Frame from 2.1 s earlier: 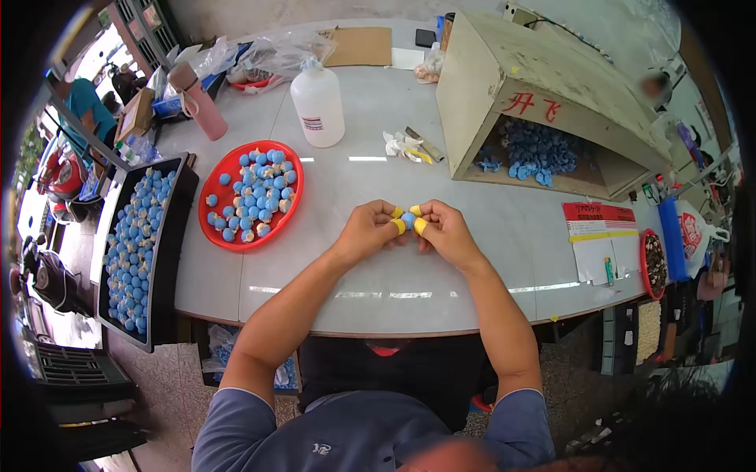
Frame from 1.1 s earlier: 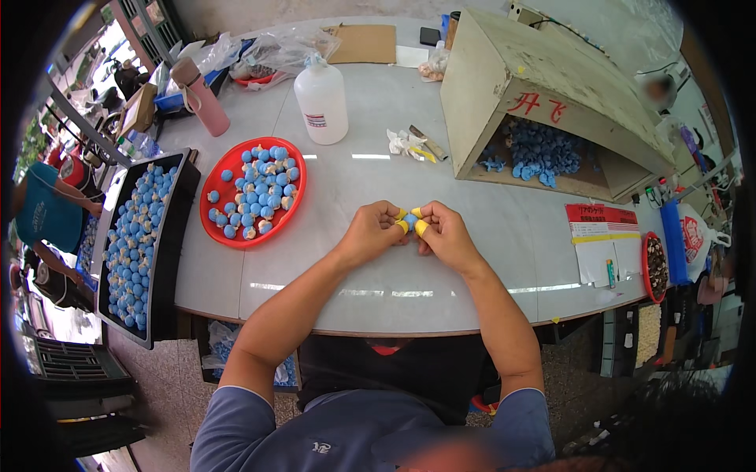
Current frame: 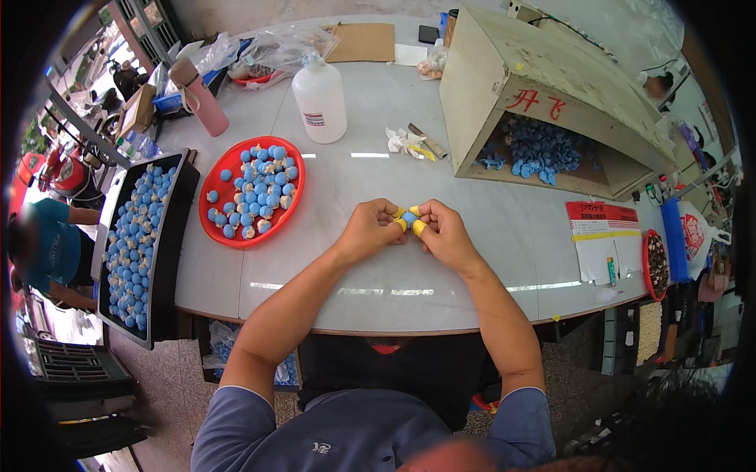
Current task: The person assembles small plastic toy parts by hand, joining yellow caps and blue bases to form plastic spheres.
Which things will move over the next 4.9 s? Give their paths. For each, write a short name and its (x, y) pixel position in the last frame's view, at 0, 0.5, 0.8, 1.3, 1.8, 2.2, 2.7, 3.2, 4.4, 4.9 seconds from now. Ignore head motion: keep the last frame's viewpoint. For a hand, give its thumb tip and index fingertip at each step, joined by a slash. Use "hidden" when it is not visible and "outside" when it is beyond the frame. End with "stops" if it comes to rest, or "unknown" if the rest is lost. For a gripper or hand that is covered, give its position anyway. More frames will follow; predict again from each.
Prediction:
blue and cream toy ball: hidden hidden hidden hidden hidden hidden hidden (424, 227) (418, 246) (420, 262)
small white glue bottle: (606, 294) (606, 294) (606, 294) hidden hidden hidden hidden hidden (486, 258) (456, 282)
left hand: (403, 221)/(403, 217) (401, 215)/(405, 213) (406, 215)/(407, 214) (350, 171)/(358, 171) (361, 181)/(374, 178) (391, 205)/(396, 198) (395, 207)/(398, 201) (423, 227)/(424, 217) (418, 248)/(424, 238) (422, 266)/(427, 260)
right hand: (415, 223)/(413, 216) (417, 219)/(413, 210) (418, 220)/(415, 213) (429, 211)/(424, 194) (445, 196)/(444, 182) (505, 156)/(509, 143) (508, 145)/(513, 133) (424, 237)/(438, 224) (465, 253)/(478, 236) (443, 277)/(452, 264)

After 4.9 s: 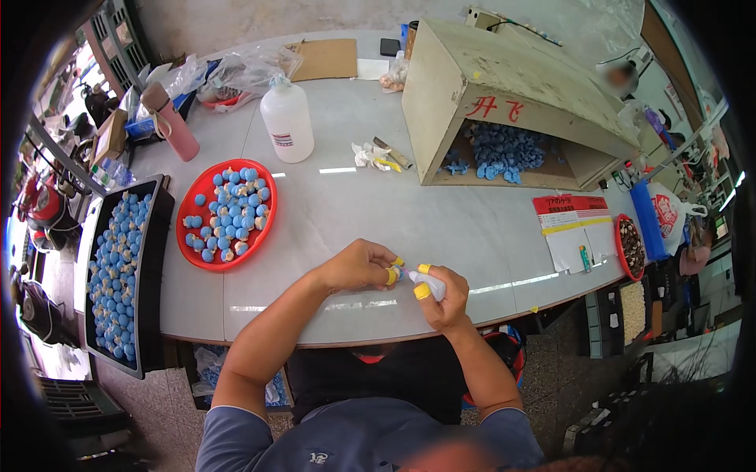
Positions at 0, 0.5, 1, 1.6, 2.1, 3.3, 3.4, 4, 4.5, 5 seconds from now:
blue and cream toy ball: (395, 271) (396, 270) (394, 262) (392, 265) (392, 266) (379, 244) (383, 244) (387, 242) (384, 235) (388, 234)
small white glue bottle: (430, 284) (424, 285) (416, 289) (416, 288) (417, 287) (570, 281) (578, 281) hidden hidden hidden
small blue plastic cap: hidden hidden hidden hidden hidden hidden hidden hidden (489, 176) (489, 198)
small blue plastic cap: hidden hidden hidden hidden hidden hidden hidden hidden (482, 181) (483, 207)
left hand: (397, 275)/(401, 269) (395, 274)/(400, 267) (395, 263)/(396, 257) (395, 265)/(395, 260) (394, 266)/(396, 261) (381, 247)/(384, 240) (383, 245)/(385, 239) (386, 245)/(386, 237) (388, 237)/(386, 230) (388, 236)/(389, 230)
right hand: (418, 283)/(425, 269) (414, 283)/(422, 270) (409, 287)/(418, 276) (409, 285)/(420, 275) (411, 284)/(421, 274) (558, 281)/(567, 279) (570, 280)/(578, 280) (497, 189)/(500, 176) (493, 178)/(494, 169) (496, 200)/(499, 189)

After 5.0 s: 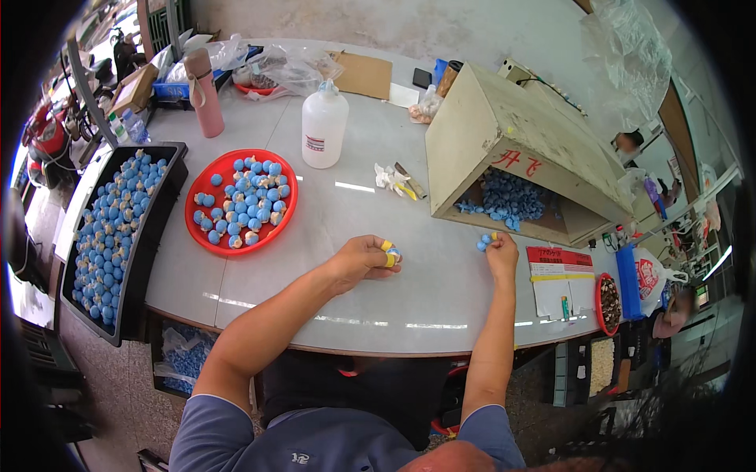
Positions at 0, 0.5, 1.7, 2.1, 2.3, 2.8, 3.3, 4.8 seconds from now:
small blue plastic cap: (486, 240) (484, 246) (399, 240) (400, 242) (399, 243) (398, 244) (396, 245) hidden
left hand: (394, 257)/(394, 251) (394, 255)/(392, 248) (386, 241)/(387, 238) (387, 242)/(391, 239) (388, 243)/(392, 239) stops
right hand: (492, 242)/(496, 233) (479, 248)/(483, 238) (398, 245)/(400, 233) (400, 248)/(402, 235) (398, 251)/(403, 237) (399, 255)/(404, 239) (398, 251)/(401, 241) (401, 240)/(400, 255)

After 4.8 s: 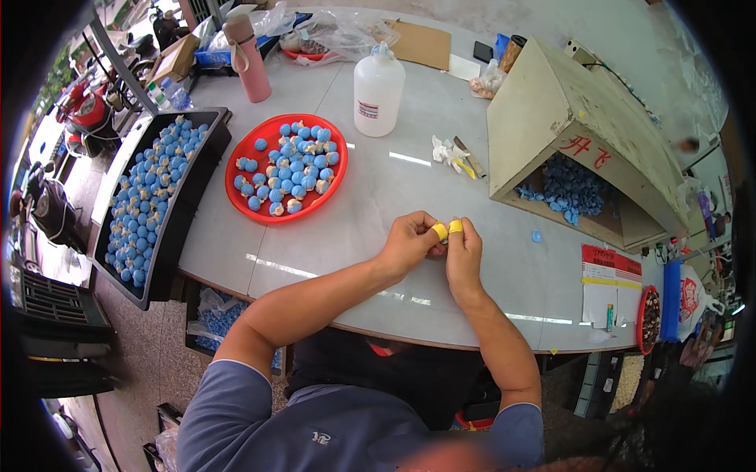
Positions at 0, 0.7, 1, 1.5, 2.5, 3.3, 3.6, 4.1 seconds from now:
blue and cream toy ball: (446, 235) (434, 210) (443, 216) (437, 225) stops
small blue plastic cap: hidden (436, 208) (445, 215) (438, 225) stops
left hand: (444, 227)/(442, 231) (437, 210)/(434, 207) (436, 213)/(436, 209) (431, 229)/(430, 221) stops
right hand: (456, 220)/(453, 237) (453, 217)/(446, 216) (455, 218)/(450, 210) (445, 228)/(443, 224) (443, 229)/(441, 224) (446, 225)/(442, 216) (447, 228)/(444, 221) (443, 229)/(442, 224)

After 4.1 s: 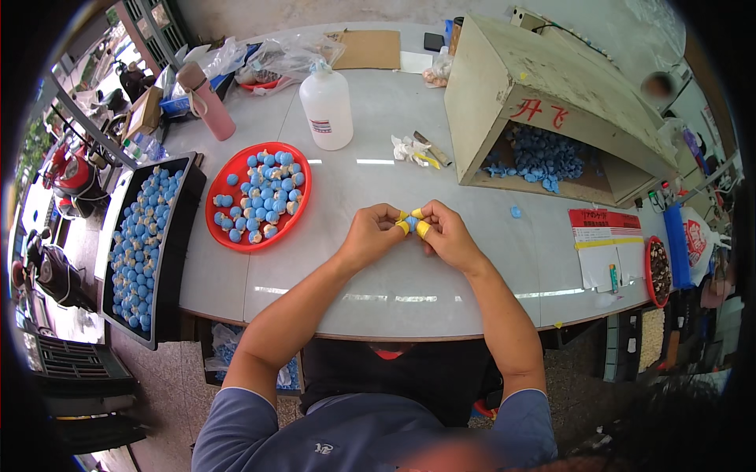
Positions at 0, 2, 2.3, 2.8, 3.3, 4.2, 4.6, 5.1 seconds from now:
blue and cream toy ball: hidden hidden hidden (478, 205) (418, 239) (422, 246) (424, 261) (424, 266)
small white glue bottle: (607, 301) hidden hidden hidden hidden (479, 244) (461, 279) (455, 280)
left hand: (406, 226)/(405, 220) (380, 203)/(383, 193) (389, 215)/(388, 202) (413, 228)/(414, 209) (422, 242)/(425, 227) (421, 246)/(424, 236) (425, 264)/(428, 255) (426, 269)/(429, 262)
right hand: (419, 225)/(417, 220) (522, 168)/(524, 156) (482, 137)/(491, 121) (487, 198)/(481, 178) (469, 247)/(476, 223) (471, 250)/(482, 229) (450, 273)/(457, 261) (445, 276)/(453, 265)

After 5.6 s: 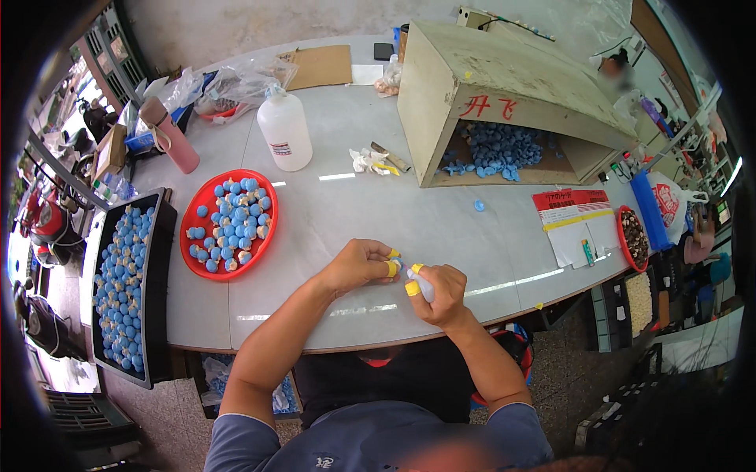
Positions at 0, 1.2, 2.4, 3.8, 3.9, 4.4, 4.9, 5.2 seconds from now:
blue and cream toy ball: (395, 264) (394, 262) (387, 248) (388, 217) (386, 215) (379, 219) (370, 218) (381, 220)
small white glue bottle: (423, 286) (420, 287) (556, 276) hidden hidden hidden hidden hidden
small blue plastic cap: (478, 205) (478, 205) (478, 205) (392, 224) (389, 224) (382, 221) (376, 216) (385, 218)
left hand: (395, 267)/(396, 258) (394, 264)/(396, 258) (384, 252)/(387, 241) (381, 215)/(378, 207) (380, 214)/(377, 206) (374, 218)/(374, 209) (362, 220)/(367, 212) (371, 224)/(376, 213)
right hand: (412, 280)/(421, 271) (412, 281)/(420, 273) (547, 278)/(556, 271) (406, 219)/(403, 212) (397, 222)/(395, 214) (389, 219)/(389, 212) stops

